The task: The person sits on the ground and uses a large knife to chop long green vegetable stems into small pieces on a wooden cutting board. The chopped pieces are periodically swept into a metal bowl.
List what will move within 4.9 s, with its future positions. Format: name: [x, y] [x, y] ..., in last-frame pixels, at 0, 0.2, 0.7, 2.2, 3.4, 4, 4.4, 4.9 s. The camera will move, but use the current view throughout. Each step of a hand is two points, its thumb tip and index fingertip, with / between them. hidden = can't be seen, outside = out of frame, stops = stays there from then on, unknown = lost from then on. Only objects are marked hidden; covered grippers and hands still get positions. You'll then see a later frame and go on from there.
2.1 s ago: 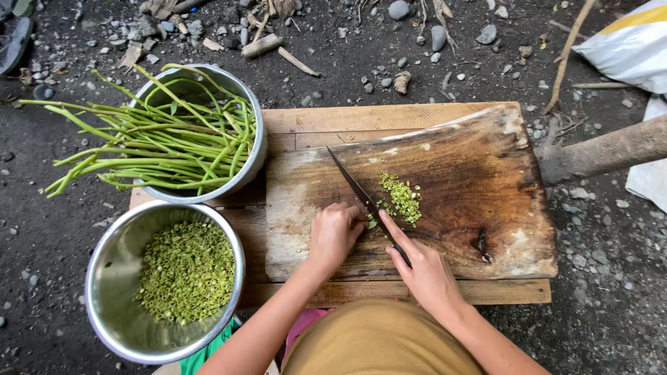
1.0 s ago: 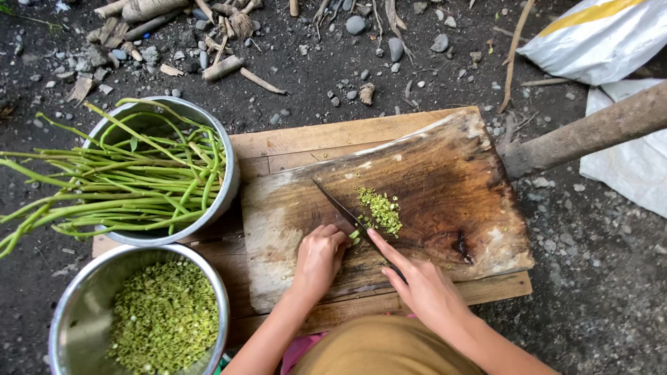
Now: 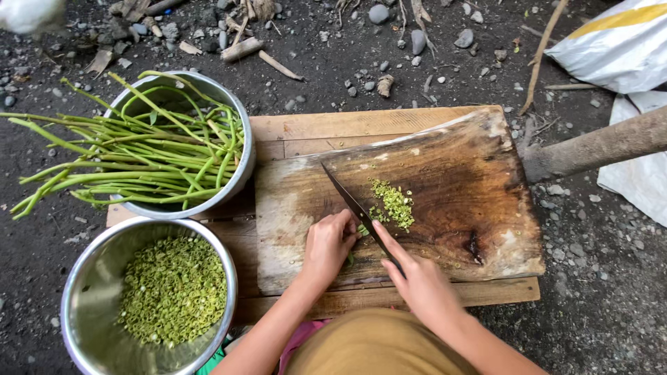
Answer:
large knife with black handle: [371, 226] [370, 224] [364, 227] [361, 228] [362, 209] [366, 232] [360, 231] [362, 228]
left hand: [353, 238]/[348, 228] [353, 237]/[346, 228] [354, 238]/[345, 230] [347, 243]/[341, 240] [347, 240]/[340, 237] [348, 239]/[342, 230] [348, 239]/[340, 231] [348, 237]/[335, 229]
right hand: [380, 261]/[376, 216] [382, 265]/[376, 221] [376, 261]/[372, 217] [373, 262]/[364, 215] [364, 236]/[361, 193] [375, 264]/[366, 222] [370, 259]/[360, 214] [376, 267]/[364, 224]

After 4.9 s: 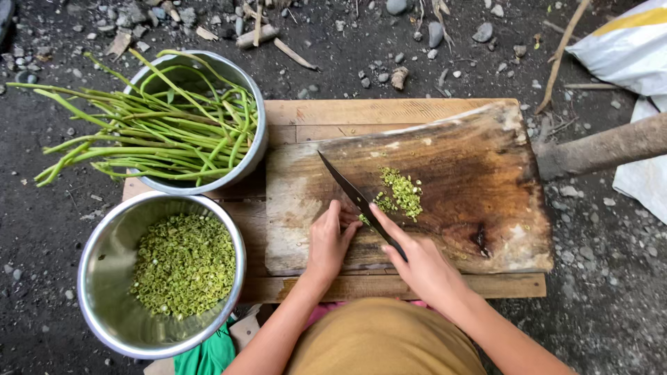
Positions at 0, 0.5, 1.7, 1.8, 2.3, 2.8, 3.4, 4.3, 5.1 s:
large knife with black handle: [372, 215] [370, 214] [359, 209] [364, 214] [355, 212] [375, 230] [408, 202] [379, 204] [368, 206]
small bunch of short green stem ends: [362, 219] [360, 219] [355, 220] [356, 220] [352, 224] [331, 225] [356, 212] stops
left hand: [358, 223]/[346, 214] [357, 226]/[350, 211] [353, 231]/[347, 226] [353, 230]/[347, 225] [352, 232]/[347, 226] [329, 238]/[326, 227] [346, 223]/[346, 215] [336, 218]/[343, 213] [335, 215]/[343, 209]
right hand: [384, 253]/[375, 210] [382, 247]/[374, 202] [374, 246]/[365, 204] [376, 255]/[365, 212] [367, 245]/[359, 203] [388, 264]/[377, 223] [422, 240]/[420, 201] [390, 241]/[386, 201] [378, 236]/[373, 194]

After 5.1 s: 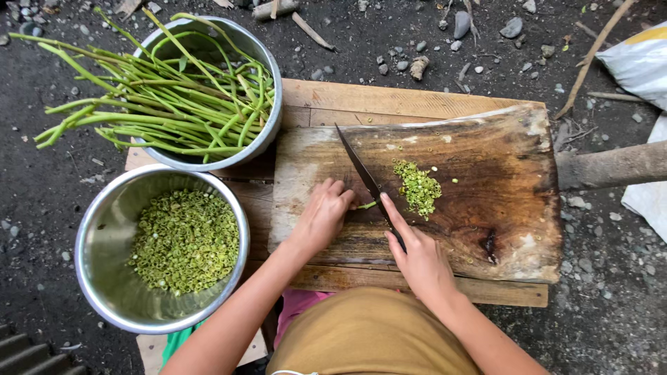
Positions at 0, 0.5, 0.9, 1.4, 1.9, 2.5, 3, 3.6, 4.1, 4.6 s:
large knife with black handle: [380, 202] [376, 201] [375, 200] [367, 198] [366, 200] [389, 204] [388, 204] [384, 202] [422, 207] [459, 231]
small pile of chopped green stem pieces: [418, 187] [418, 187] [418, 187] [418, 187] [418, 187] [418, 187] [418, 187] [418, 187] [418, 187] [452, 196]
left hand: [342, 207]/[351, 202] [341, 209]/[350, 203] [348, 206]/[353, 202] [350, 204]/[352, 191] [360, 211]/[349, 198] [352, 217]/[349, 200] [368, 213]/[360, 198] [368, 210]/[357, 196] [372, 215]/[369, 198] [434, 238]/[455, 200]
right hand: [387, 233]/[387, 190] [384, 233]/[383, 189] [381, 235]/[381, 191] [375, 231]/[375, 188] [373, 234]/[372, 192] [393, 235]/[395, 191] [394, 241]/[396, 196] [387, 237]/[390, 190] [417, 224]/[428, 178] [472, 239]/[487, 205]

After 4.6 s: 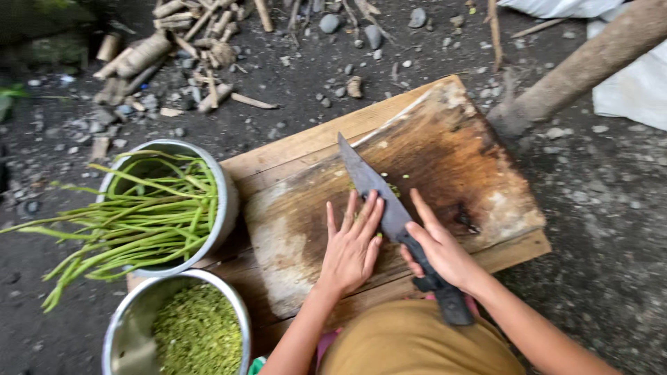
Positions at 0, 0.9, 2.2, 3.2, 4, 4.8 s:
large knife with black handle: [397, 223] [357, 247] [354, 246] [194, 341] [447, 218] [428, 219]
small pile of chopped green stem pieces: [386, 194] [368, 190] [326, 221] [140, 359] hidden hidden
left hand: [379, 238]/[378, 199] [358, 190]/[346, 146] [333, 193]/[292, 176] [129, 359]/[82, 344] [399, 274]/[408, 239] [351, 222]/[312, 188]
right hand: [408, 226]/[412, 189] [375, 268]/[372, 197] [358, 258]/[350, 226] [210, 356]/[179, 321] [451, 238]/[458, 204] [438, 234]/[433, 202]

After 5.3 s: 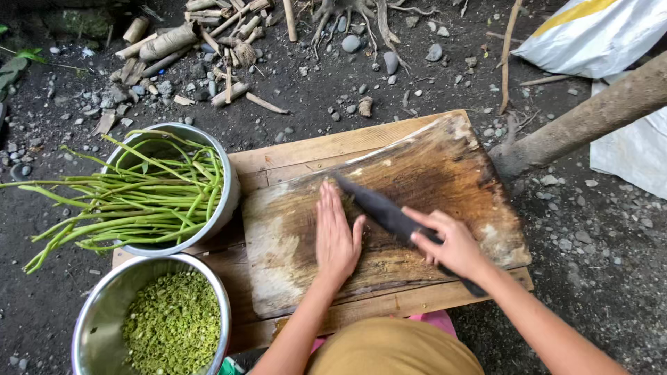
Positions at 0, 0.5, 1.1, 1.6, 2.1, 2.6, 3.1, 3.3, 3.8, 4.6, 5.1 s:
large knife with black handle: [403, 226] [445, 237] [387, 263] [354, 277] [204, 304] [158, 297] [134, 284] [202, 236] [323, 223] [315, 227] [315, 227]
bunch of long green stems: hidden hidden hidden hidden hidden hidden hidden hidden hidden [166, 243] [172, 227]
left hand: [364, 215]/[329, 185] [394, 250]/[356, 187] [335, 250]/[332, 216] [313, 254]/[308, 248] [158, 303]/[135, 298] [128, 317]/[123, 308] [145, 309]/[138, 297] [143, 289]/[135, 281] [190, 195]/[193, 194] [145, 213]/[150, 203] [130, 189]/[131, 174]
right hand: [414, 238]/[404, 207] [447, 248]/[447, 219] [397, 280]/[392, 247] [366, 291]/[358, 260] [235, 299]/[209, 267] [198, 290]/[185, 270] [183, 286]/[178, 268] [247, 253]/[240, 236] [330, 241]/[330, 215] [208, 198]/[200, 196] [187, 184]/[181, 180]

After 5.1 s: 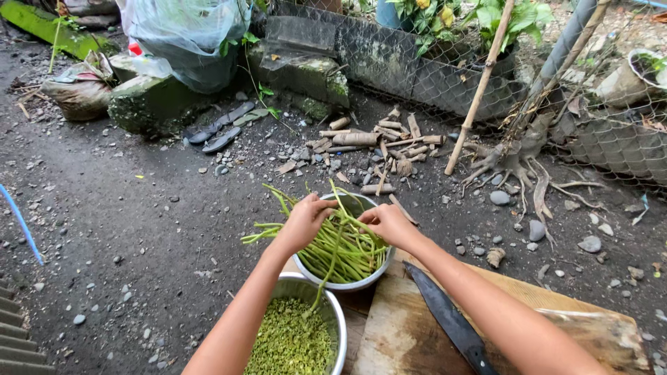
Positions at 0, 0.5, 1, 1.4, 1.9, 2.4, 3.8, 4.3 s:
bunch of long green stems: [333, 255] [323, 265] [332, 257] [329, 241] [340, 295] [294, 280] [461, 298] [414, 356]
left hand: [330, 213]/[334, 203] [301, 209]/[303, 199] [344, 252]/[328, 242] [329, 234]/[336, 237] [350, 265]/[359, 274] [287, 262]/[299, 260] [453, 303]/[457, 296] [433, 345]/[426, 317]
right hand: [362, 230]/[357, 223] [368, 213]/[368, 211] [392, 183]/[389, 175] [375, 223]/[364, 214] [366, 263]/[353, 257] [344, 241]/[346, 232] [481, 296]/[481, 265] [447, 341]/[442, 330]

